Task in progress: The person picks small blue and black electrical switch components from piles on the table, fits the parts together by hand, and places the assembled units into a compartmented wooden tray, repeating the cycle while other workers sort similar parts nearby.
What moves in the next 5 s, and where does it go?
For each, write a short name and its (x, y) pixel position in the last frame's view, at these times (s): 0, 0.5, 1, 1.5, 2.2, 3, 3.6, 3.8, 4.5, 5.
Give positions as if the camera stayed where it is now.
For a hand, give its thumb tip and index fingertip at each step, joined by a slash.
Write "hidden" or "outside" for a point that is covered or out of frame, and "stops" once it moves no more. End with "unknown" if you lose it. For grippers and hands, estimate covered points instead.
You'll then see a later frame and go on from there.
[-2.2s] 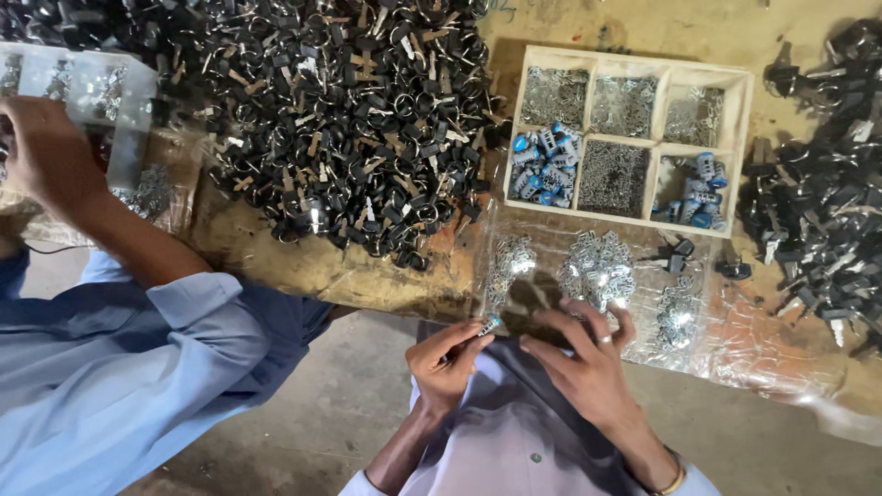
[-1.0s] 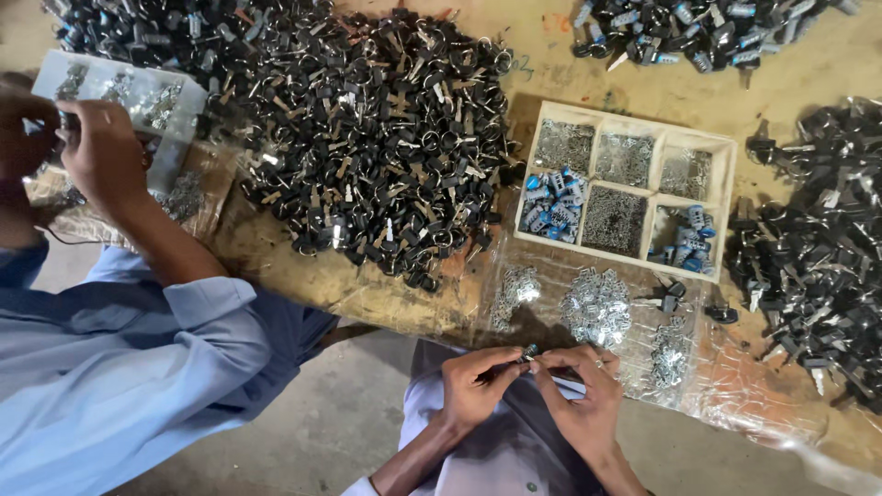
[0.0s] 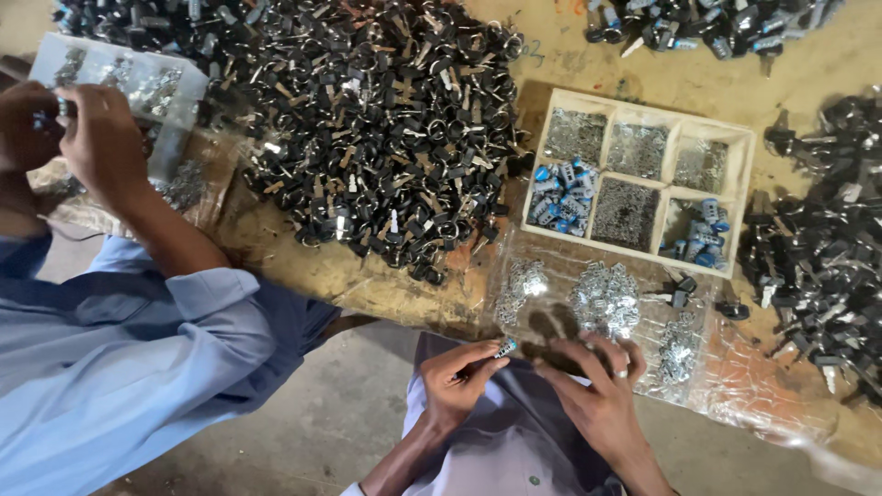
blue-capped metal lock cylinder: (507, 347) (556, 360) (558, 361) (567, 370) (573, 367) (577, 373) (584, 377) (575, 374) (551, 354) (557, 363)
left hand: (503, 362)/(497, 345) (544, 373)/(541, 356) (539, 373)/(542, 356) (546, 384)/(553, 371) (552, 381)/(560, 370) (559, 383)/(565, 373) (576, 385)/(574, 373) (572, 374)/(572, 362) (563, 372)/(557, 357) (551, 370)/(548, 351)
right hand: (545, 379)/(538, 362) (579, 374)/(575, 355) (564, 381)/(578, 365) (570, 393)/(578, 378) (574, 389)/(585, 376) (578, 398)/(586, 386) (577, 390)/(586, 381) (614, 367)/(624, 352) (614, 375)/(641, 354) (647, 393)/(692, 362)

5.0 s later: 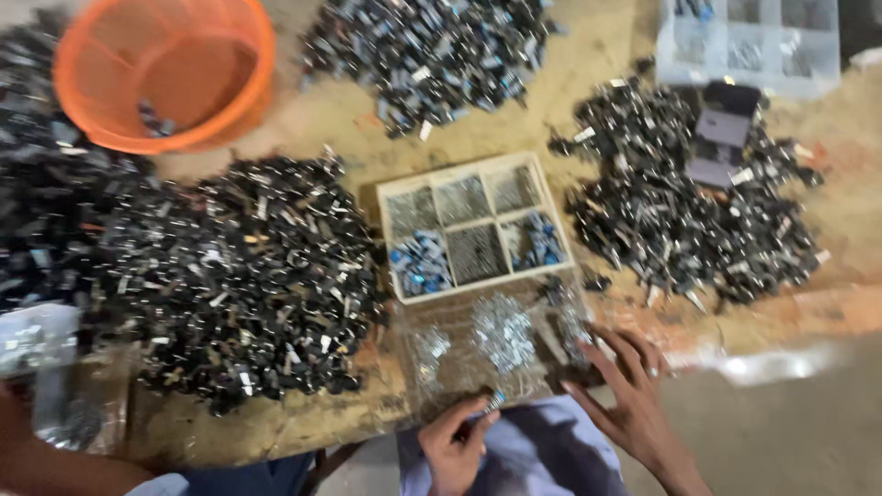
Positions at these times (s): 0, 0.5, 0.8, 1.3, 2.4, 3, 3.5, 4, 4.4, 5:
black-headed key: (597, 282) (597, 282) (597, 282) (597, 282) (597, 282) (597, 282) (597, 282) (593, 278) (594, 266) (623, 275)
left hand: (493, 408)/(482, 393) (495, 419)/(484, 403) (497, 411)/(486, 397) (497, 414)/(492, 398) (165, 350)/(156, 329) outside outside (294, 357)/(293, 355) (458, 315)/(454, 300) (514, 223)/(530, 214)
right hand: (568, 387)/(581, 343) (571, 412)/(555, 391) (539, 418)/(535, 406) (511, 414)/(512, 397) (544, 345)/(548, 329) (511, 384)/(484, 369) (538, 385)/(516, 359) (608, 282)/(604, 256) (594, 282)/(600, 261) (626, 273)/(627, 264)

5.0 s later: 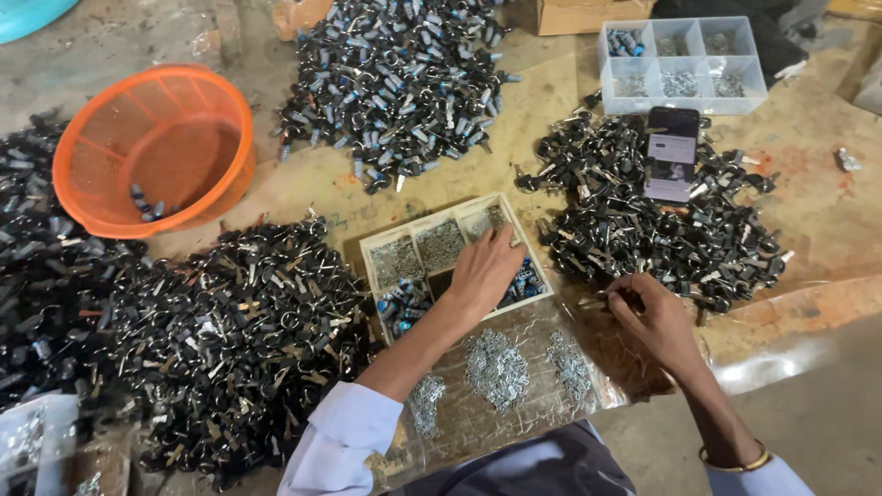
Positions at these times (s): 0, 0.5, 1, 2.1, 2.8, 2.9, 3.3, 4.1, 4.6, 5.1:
blue-capped metal lock cylinder: hidden (488, 266) (446, 305) (440, 282) (442, 292) (443, 291) (444, 294) (447, 298) (446, 286) (446, 289)
black-headed key: (606, 299) (586, 310) hidden hidden hidden hidden hidden hidden hidden hidden
left hand: (496, 261)/(510, 251) (492, 277)/(490, 260) (448, 312)/(446, 296) (438, 295)/(430, 282) (447, 300)/(435, 286) (446, 300)/(435, 287) (446, 302)/(437, 288) (446, 305)/(438, 292) (440, 302)/(435, 290) (440, 302)/(434, 291)
right hand: (609, 297)/(608, 288) (576, 319)/(595, 322) (531, 326)/(535, 313) (464, 269)/(462, 260) (455, 286)/(446, 279) (457, 283)/(447, 276) (455, 291)/(444, 284) (459, 300)/(445, 294) (469, 286)/(464, 275) (466, 286)/(461, 277)

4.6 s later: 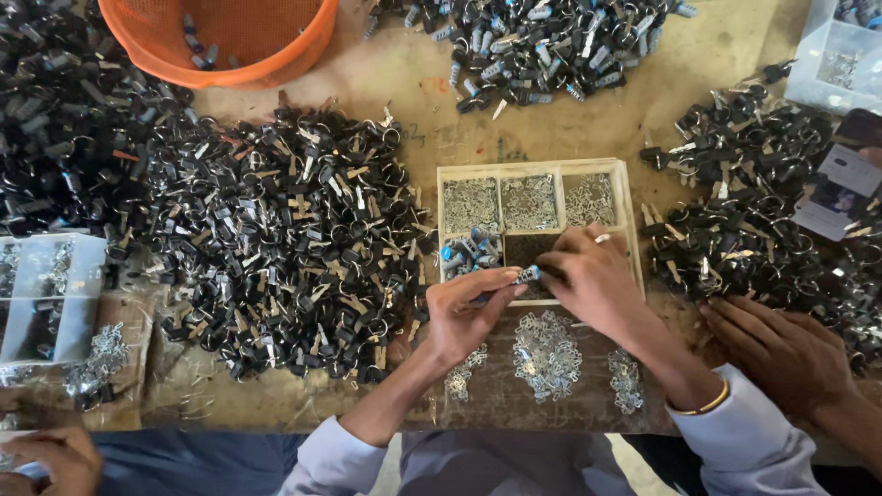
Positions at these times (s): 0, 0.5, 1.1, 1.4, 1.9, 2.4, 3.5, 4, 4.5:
blue-capped metal lock cylinder: (526, 274) (526, 278) (529, 277) (530, 276) (527, 278) (527, 275) (523, 282) (528, 285) (474, 354)
left hand: (514, 289)/(514, 275) (514, 289)/(513, 277) (515, 289)/(516, 277) (516, 290)/(515, 276) (518, 290)/(517, 278) (513, 290)/(514, 279) (514, 290)/(515, 278) (515, 298)/(516, 289) (463, 370)/(452, 358)
right hand: (545, 275)/(544, 261) (543, 274)/(541, 263) (546, 267)/(549, 258) (545, 270)/(539, 263) (538, 279)/(534, 267) (550, 265)/(537, 250) (535, 281)/(525, 269) (608, 333)/(605, 320) (515, 403)/(516, 373)

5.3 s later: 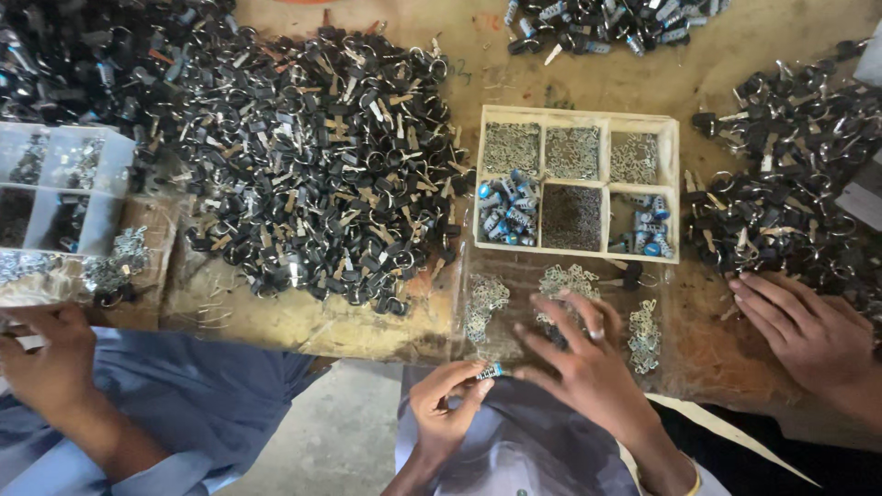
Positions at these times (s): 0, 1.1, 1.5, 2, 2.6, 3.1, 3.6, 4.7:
blue-capped metal lock cylinder: (489, 371) (544, 379) (535, 376) (530, 372) (532, 367) (546, 379) (523, 373) (544, 375)
left hand: (486, 384)/(479, 365) (531, 389)/(530, 377) (525, 387)/(525, 371) (523, 384)/(520, 365) (526, 380)/(522, 363) (533, 395)/(535, 386) (521, 386)/(516, 370) (530, 394)/(533, 381)
right hand: (518, 375)/(521, 334) (571, 386)/(570, 371) (607, 386)/(625, 355) (604, 399)/(612, 370) (561, 378)/(565, 367) (556, 397)/(562, 382) (562, 389)/(565, 368) (550, 387)/(561, 370)

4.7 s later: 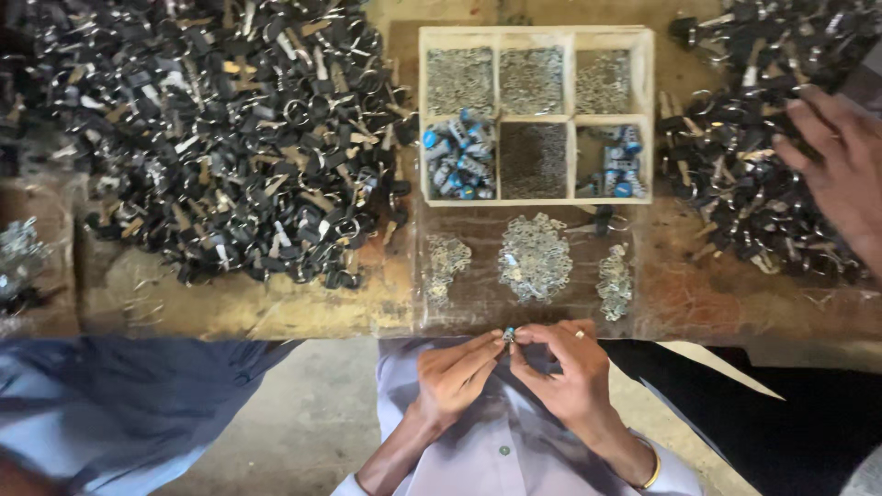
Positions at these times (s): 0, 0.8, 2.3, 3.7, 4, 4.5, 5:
right hand: (515, 347)/(524, 331) (568, 344)/(577, 319) (564, 339)/(604, 291) (535, 350)/(533, 338) (513, 343)/(522, 331) (566, 344)/(576, 315) (527, 350)/(525, 337)

